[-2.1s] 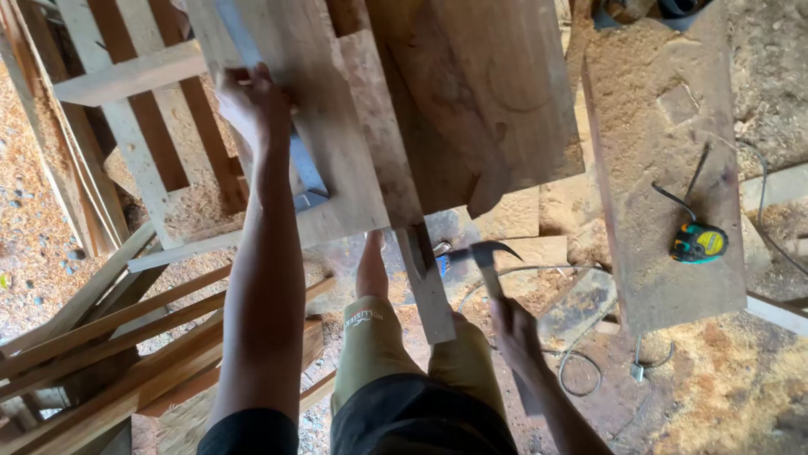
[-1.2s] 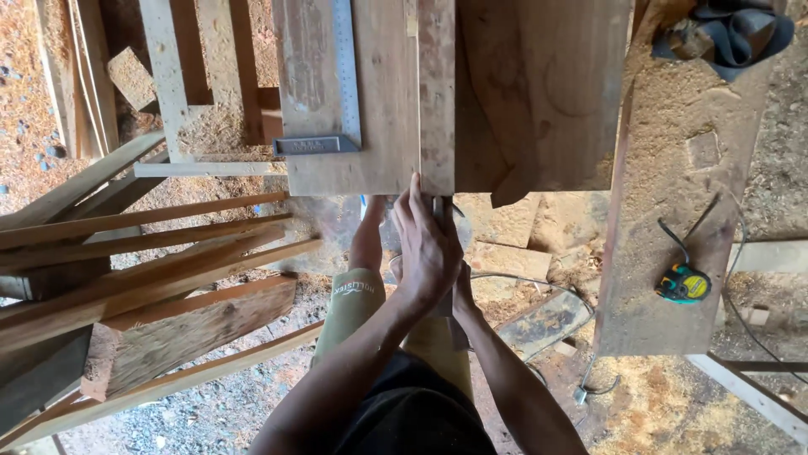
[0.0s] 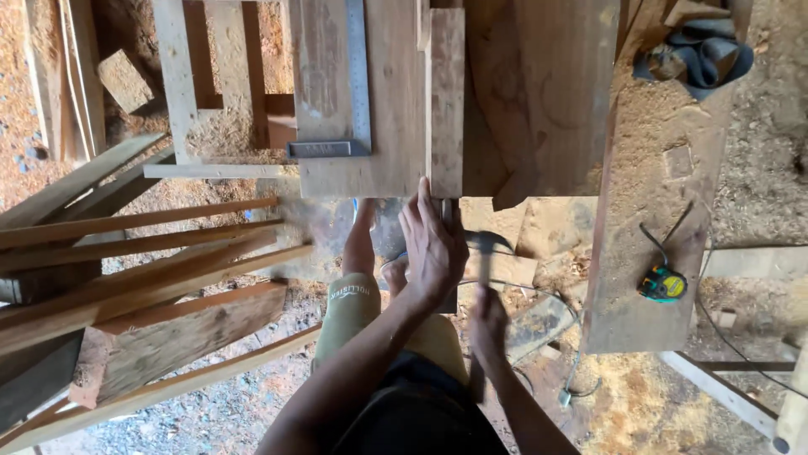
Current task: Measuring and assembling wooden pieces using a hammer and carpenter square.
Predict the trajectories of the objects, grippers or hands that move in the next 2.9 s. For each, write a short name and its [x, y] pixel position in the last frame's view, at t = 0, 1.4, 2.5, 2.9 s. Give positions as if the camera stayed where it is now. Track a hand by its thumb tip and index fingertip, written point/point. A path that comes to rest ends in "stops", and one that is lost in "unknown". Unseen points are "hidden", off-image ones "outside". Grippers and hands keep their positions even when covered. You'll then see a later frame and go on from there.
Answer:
claw hammer: [485, 284] [384, 138] [406, 159] [399, 62]
left hand: [459, 217]/[419, 179] [460, 252]/[452, 255] [462, 254]/[445, 238] [473, 257]/[414, 209]
right hand: [478, 290]/[473, 300] [381, 206]/[377, 188] [362, 205]/[373, 182] [455, 172]/[446, 107]

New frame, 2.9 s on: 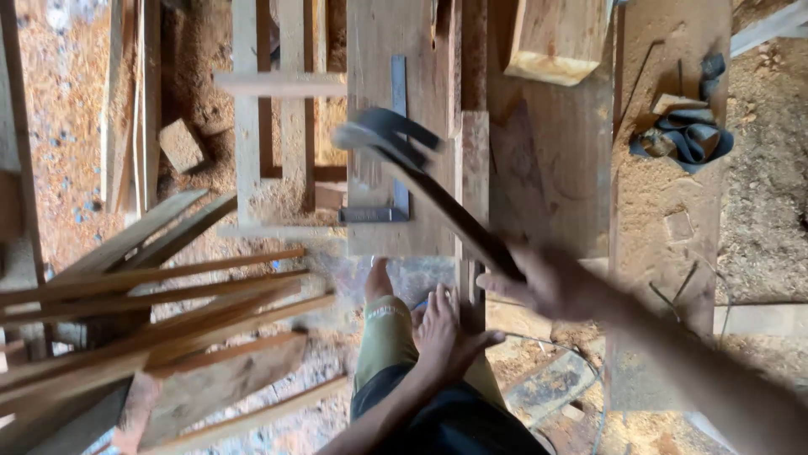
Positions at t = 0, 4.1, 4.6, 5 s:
claw hammer: [436, 196] hidden hidden outside

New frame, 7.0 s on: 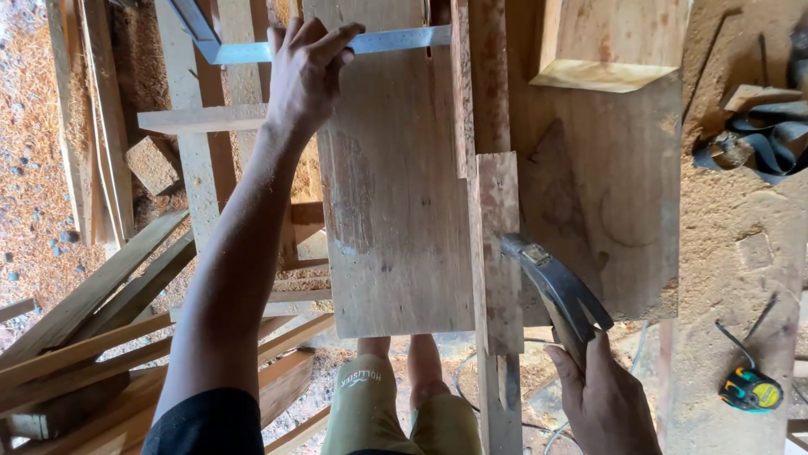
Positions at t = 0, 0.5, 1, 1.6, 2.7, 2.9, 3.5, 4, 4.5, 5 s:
steel carpenter square: [297, 48] [301, 48] [298, 51] [360, 206] [378, 208] stops
claw hammer: [571, 329] [566, 333] [562, 335] outside [425, 424] [429, 417] [404, 430] [420, 430] [428, 410] [452, 381]
left hand: [349, 48]/[362, 26] [339, 45]/[359, 22] [344, 52]/[359, 27] [372, 189]/[355, 190] [526, 291]/[464, 223] [524, 291]/[463, 219] [519, 290]/[463, 221] stops
right hand: [555, 349]/[583, 330] [554, 355]/[579, 331] [548, 356]/[571, 339] outside [411, 445]/[417, 413] [413, 436]/[424, 399] [396, 449]/[395, 431] outside/[405, 444] [418, 412]/[422, 410] [441, 379]/[456, 381]

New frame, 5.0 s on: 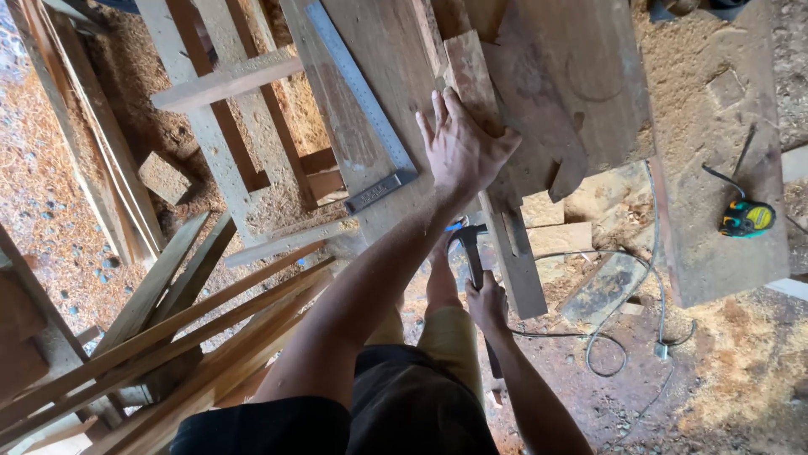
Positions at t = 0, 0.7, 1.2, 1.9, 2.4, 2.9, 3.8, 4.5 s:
claw hammer: [477, 278] [453, 300] [455, 268] [456, 266] [462, 322] [454, 303] [567, 245] [574, 236]
left hand: [508, 136]/[443, 89] [508, 134]/[443, 88] [506, 136]/[441, 89] [507, 134]/[446, 87] [507, 134]/[444, 87] [504, 134]/[447, 93] [515, 133]/[445, 91] [376, 87]/[347, 92]
right hand: [467, 278]/[481, 278] [449, 321]/[462, 309] [440, 282]/[454, 279] [449, 282]/[460, 284] [466, 348]/[478, 330] [451, 324]/[459, 307] [563, 265]/[571, 263] [573, 257]/[577, 252]

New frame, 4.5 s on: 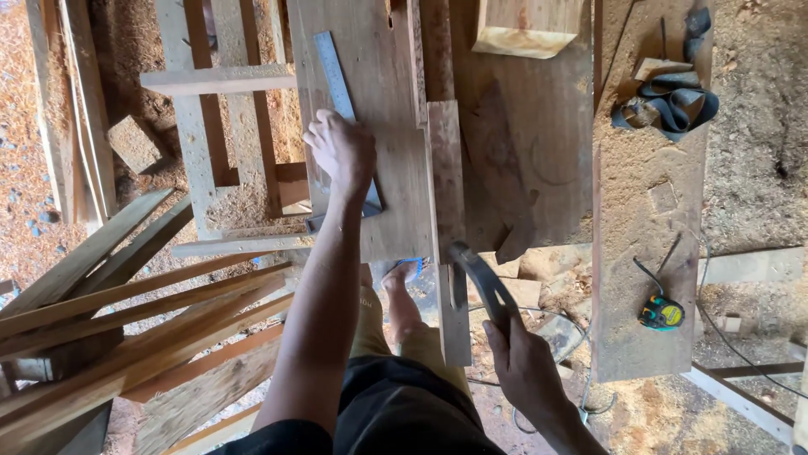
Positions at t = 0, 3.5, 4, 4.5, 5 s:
steel carpenter square: [351, 133] [290, 17] [290, 20] outside outside
claw hammer: [495, 307] hidden hidden hidden [559, 208]
left hand: [357, 126]/[329, 123] [321, 31]/outside [321, 26]/outside outside outside

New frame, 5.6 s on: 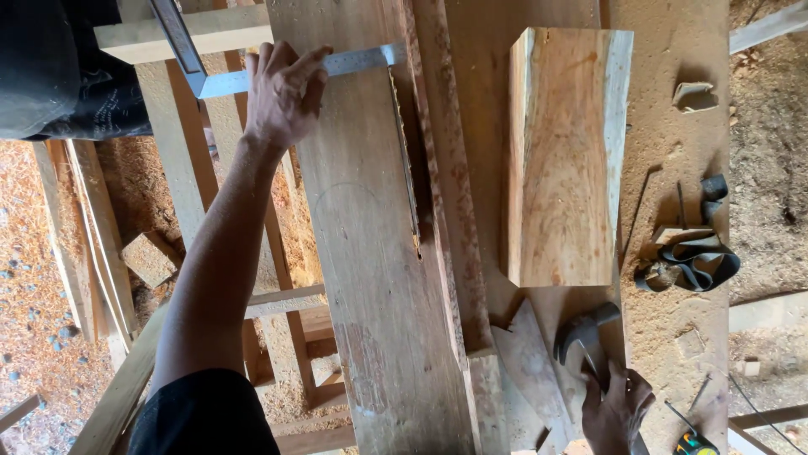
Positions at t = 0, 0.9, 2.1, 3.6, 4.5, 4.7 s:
steel carpenter square: [275, 75] [271, 76] [534, 250] [714, 444] stops
claw hammer: [596, 364] [597, 361] [599, 357] [635, 387] outside outside
left hand: [317, 70]/[327, 47] [313, 72]/[323, 52] [576, 292]/[621, 278] outside stops
right hand: [587, 378]/[613, 360] [587, 373]/[612, 356] [585, 362]/[619, 346] [636, 426]/[657, 419] outside outside

